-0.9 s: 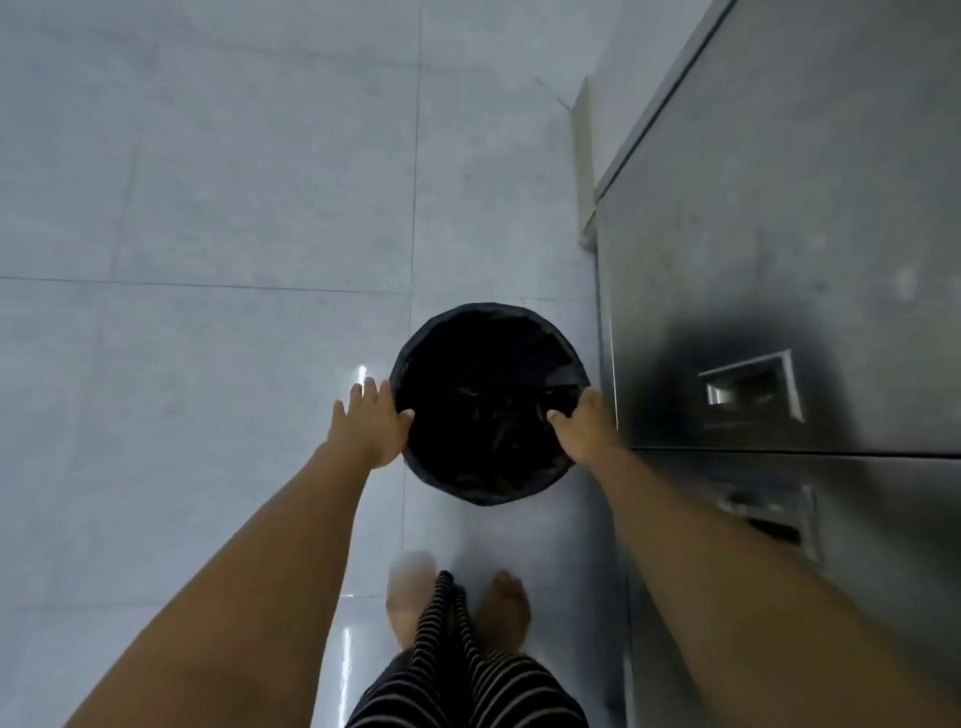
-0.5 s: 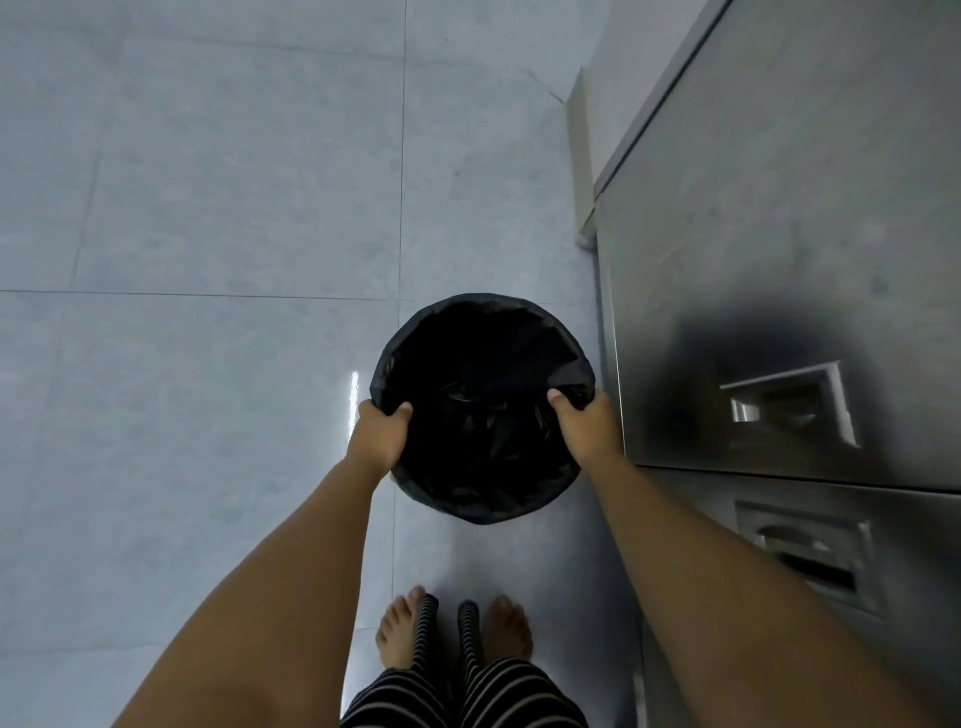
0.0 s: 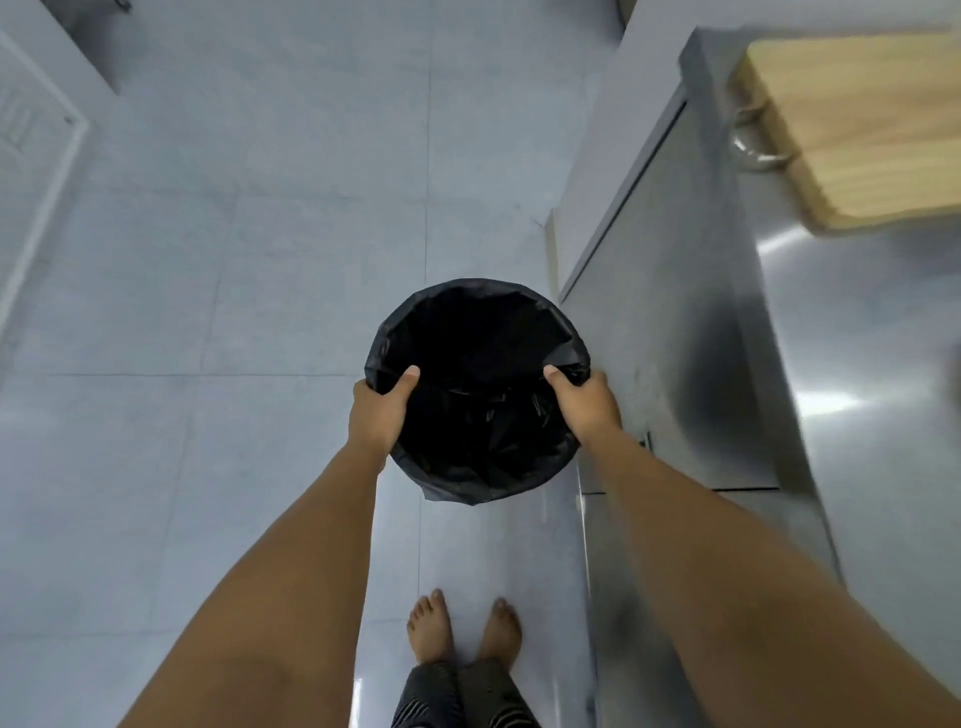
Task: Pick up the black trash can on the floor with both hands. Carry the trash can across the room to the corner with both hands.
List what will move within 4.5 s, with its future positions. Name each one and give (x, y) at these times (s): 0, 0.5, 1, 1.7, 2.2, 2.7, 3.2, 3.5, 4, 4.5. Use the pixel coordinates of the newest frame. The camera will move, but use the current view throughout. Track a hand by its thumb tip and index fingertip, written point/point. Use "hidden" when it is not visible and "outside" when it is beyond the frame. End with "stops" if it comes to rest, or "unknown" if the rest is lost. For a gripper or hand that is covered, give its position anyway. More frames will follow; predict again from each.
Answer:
black trash can with bag liner: (478, 390) (451, 291) (458, 137) outside outside outside outside outside outside outside
left hand: (416, 362)/(394, 376) (347, 230)/(330, 265) (365, 57)/(334, 118) outside outside outside outside outside outside outside
right hand: (550, 365)/(575, 375) (556, 229)/(591, 258) (551, 49)/(575, 107) outside outside outside outside outside outside outside

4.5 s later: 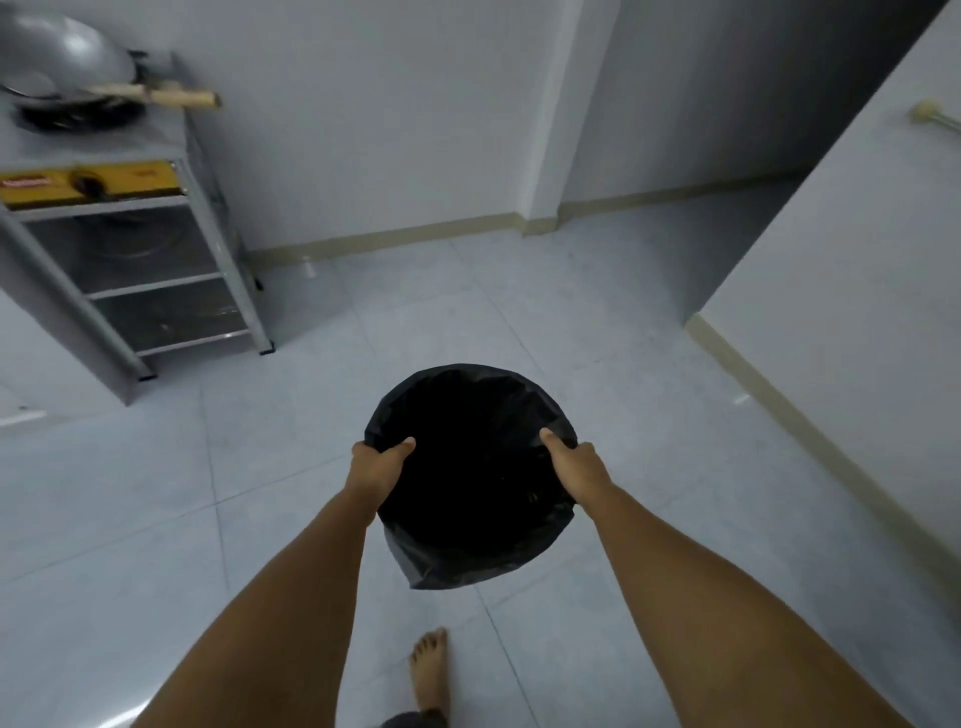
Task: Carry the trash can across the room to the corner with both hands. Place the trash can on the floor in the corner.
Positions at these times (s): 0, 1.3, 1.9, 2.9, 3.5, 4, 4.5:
black trash can with bag liner: (471, 474) (384, 263) (343, 204) (329, 275) (330, 279) (328, 274) (319, 249)
left hand: (413, 437)/(379, 447) (336, 238)/(314, 262) (307, 182)/(290, 205) (303, 272)/(295, 285) (300, 277)/(285, 285) (298, 275)/(280, 278) (292, 250)/(273, 254)
right hand: (543, 428)/(572, 449) (418, 216)/(440, 239) (374, 175)/(396, 198) (350, 256)/(367, 265) (356, 272)/(372, 265) (348, 270)/(367, 260) (338, 243)/(356, 234)

